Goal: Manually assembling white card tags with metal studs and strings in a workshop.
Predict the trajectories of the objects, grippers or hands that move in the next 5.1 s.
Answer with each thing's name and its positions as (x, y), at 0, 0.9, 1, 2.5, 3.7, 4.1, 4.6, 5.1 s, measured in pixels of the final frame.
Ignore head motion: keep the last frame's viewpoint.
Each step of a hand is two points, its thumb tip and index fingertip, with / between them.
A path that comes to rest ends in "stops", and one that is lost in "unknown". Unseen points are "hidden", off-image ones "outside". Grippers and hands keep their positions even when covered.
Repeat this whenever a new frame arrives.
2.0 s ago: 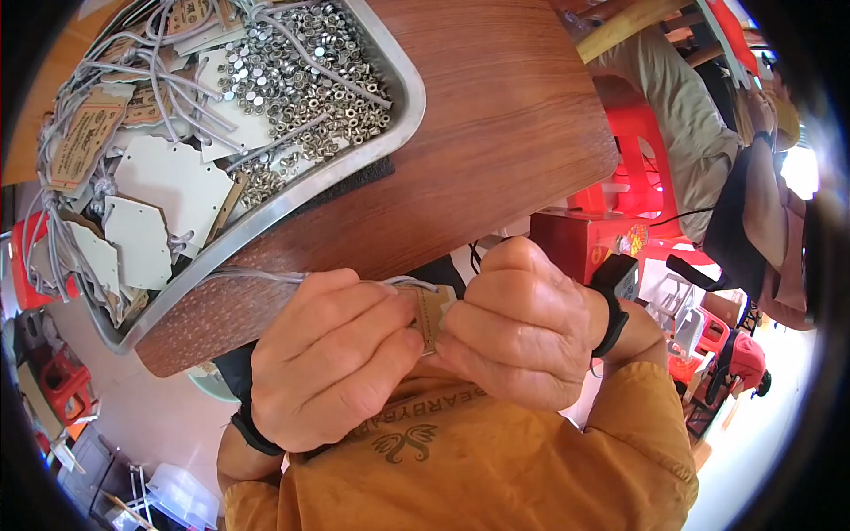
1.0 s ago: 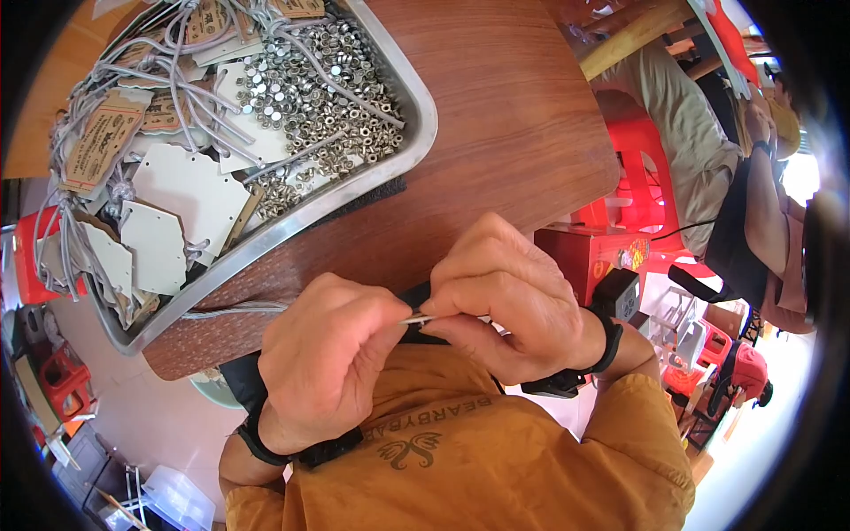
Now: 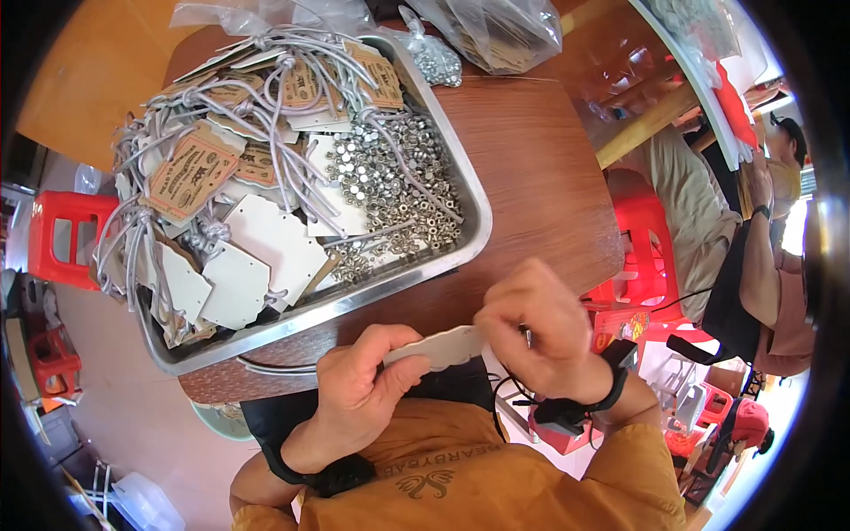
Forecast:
white and brown card tag with grey string: (436, 349) (441, 327) (441, 328) (446, 341) (452, 330) (466, 327) (470, 331) (453, 347)
left hand: (430, 363)/(418, 346) (433, 339)/(419, 319) (433, 339)/(418, 319) (451, 351)/(451, 323) (466, 344)/(452, 320) (461, 345)/(463, 321) (453, 352)/(463, 331) (466, 358)/(461, 337)
right hand: (486, 319)/(493, 313) (391, 240)/(394, 236) (390, 238)/(394, 233) (459, 326)/(458, 309) (473, 330)/(483, 318) (473, 333)/(490, 323) (471, 339)/(487, 329) (476, 353)/(486, 325)

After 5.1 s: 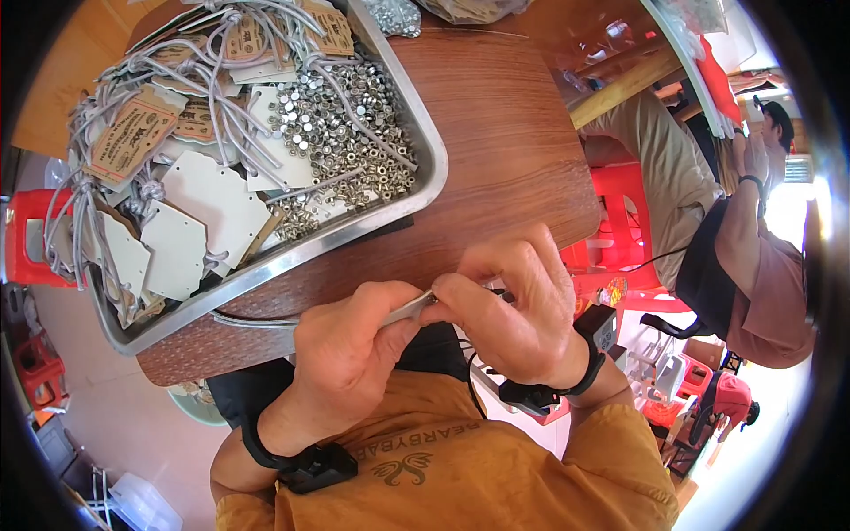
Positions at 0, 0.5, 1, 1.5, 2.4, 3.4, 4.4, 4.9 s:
white and brown card tag with grey string: (409, 309) (413, 312) (407, 314) (419, 322) (400, 305) (407, 302) (398, 286) (398, 290)
left hand: (425, 322)/(418, 298) (414, 323)/(419, 301) (413, 323)/(413, 304) (398, 336)/(414, 319) (379, 311)/(373, 299) (389, 309)/(378, 297) (399, 317)/(398, 286) (401, 317)/(404, 284)
right hand: (437, 316)/(445, 284) (423, 328)/(435, 283) (416, 323)/(434, 288) (412, 341)/(430, 306) (394, 239)/(399, 227) (341, 192)/(330, 185) (414, 299)/(409, 296) (406, 302)/(407, 293)

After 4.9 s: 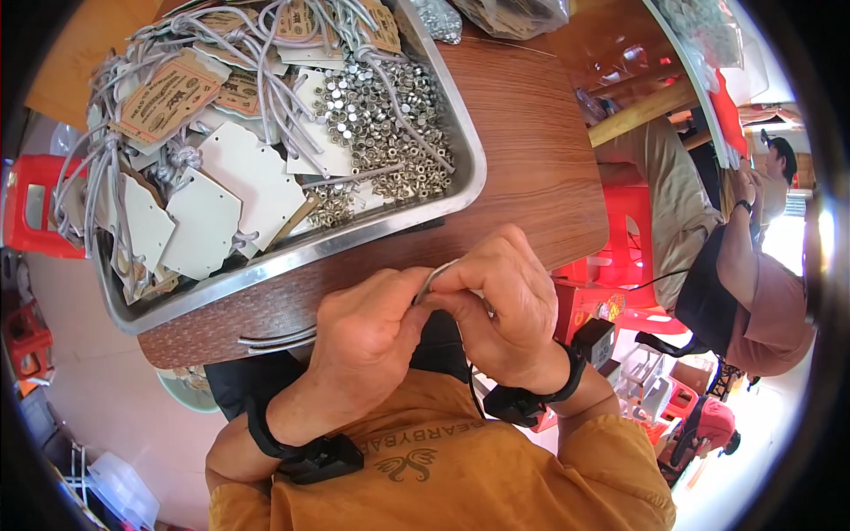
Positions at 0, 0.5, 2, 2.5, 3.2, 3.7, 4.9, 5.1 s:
white and brown card tag with grey string: (430, 280) (441, 283) (428, 260) (432, 248) (427, 246) (429, 242) (435, 244) (436, 244)
left hand: (429, 308)/(436, 275) (428, 311)/(437, 277) (445, 311)/(449, 290) (451, 309)/(451, 285) (447, 319)/(442, 277) (436, 312)/(448, 266) (442, 308)/(454, 264) (444, 307)/(454, 266)
right hand: (435, 293)/(443, 283) (447, 291)/(456, 261) (495, 211)/(496, 191) (347, 122)/(336, 121) (324, 131)/(326, 127) (433, 154)/(444, 152) (484, 242)/(490, 240) (484, 237)/(490, 234)

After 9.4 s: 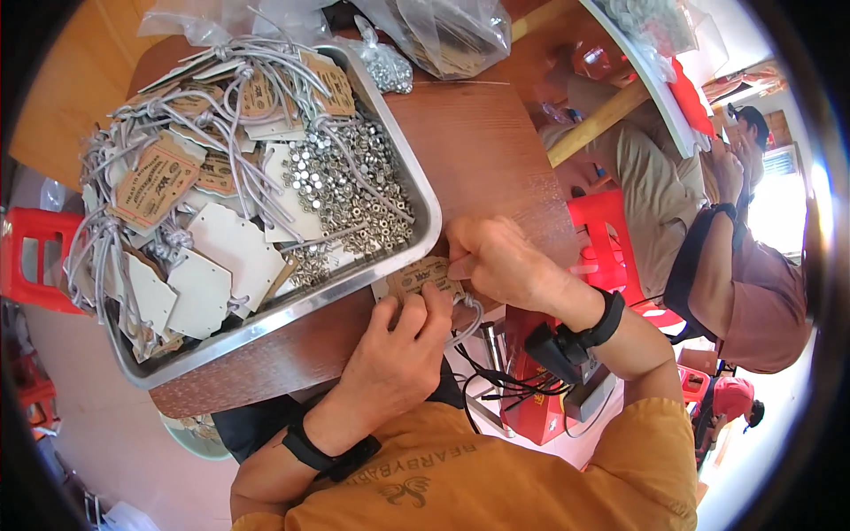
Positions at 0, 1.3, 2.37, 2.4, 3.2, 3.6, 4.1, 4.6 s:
white and brown card tag with grey string: (418, 279) (429, 285) (416, 285) (416, 286) (419, 289) (436, 287) (448, 288) (451, 289)
left hand: (431, 341)/(438, 298) (442, 353)/(450, 314) (431, 346)/(444, 309) (431, 346)/(444, 310) (430, 351)/(434, 327) (447, 346)/(455, 317) stops
right hand: (455, 267)/(461, 256) (335, 197)/(334, 193) (456, 272)/(459, 269) (454, 273)/(457, 270) (443, 286)/(447, 280) (463, 283)/(470, 274) (460, 270)/(470, 260) (467, 265)/(466, 253)

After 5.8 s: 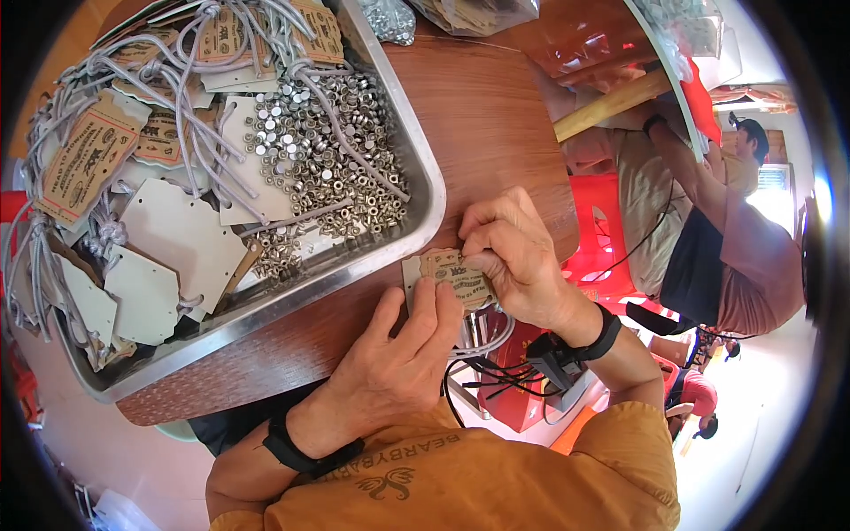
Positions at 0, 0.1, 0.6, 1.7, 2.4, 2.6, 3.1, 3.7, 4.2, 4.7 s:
right hand: (468, 257)/(475, 253) (464, 260)/(474, 254) (472, 250)/(477, 240) (390, 187)/(379, 170) (353, 170)/(335, 167) (441, 193)/(446, 184) (460, 298)/(460, 268) (468, 274)/(459, 256) (464, 284)/(461, 268) (462, 272)/(462, 265)

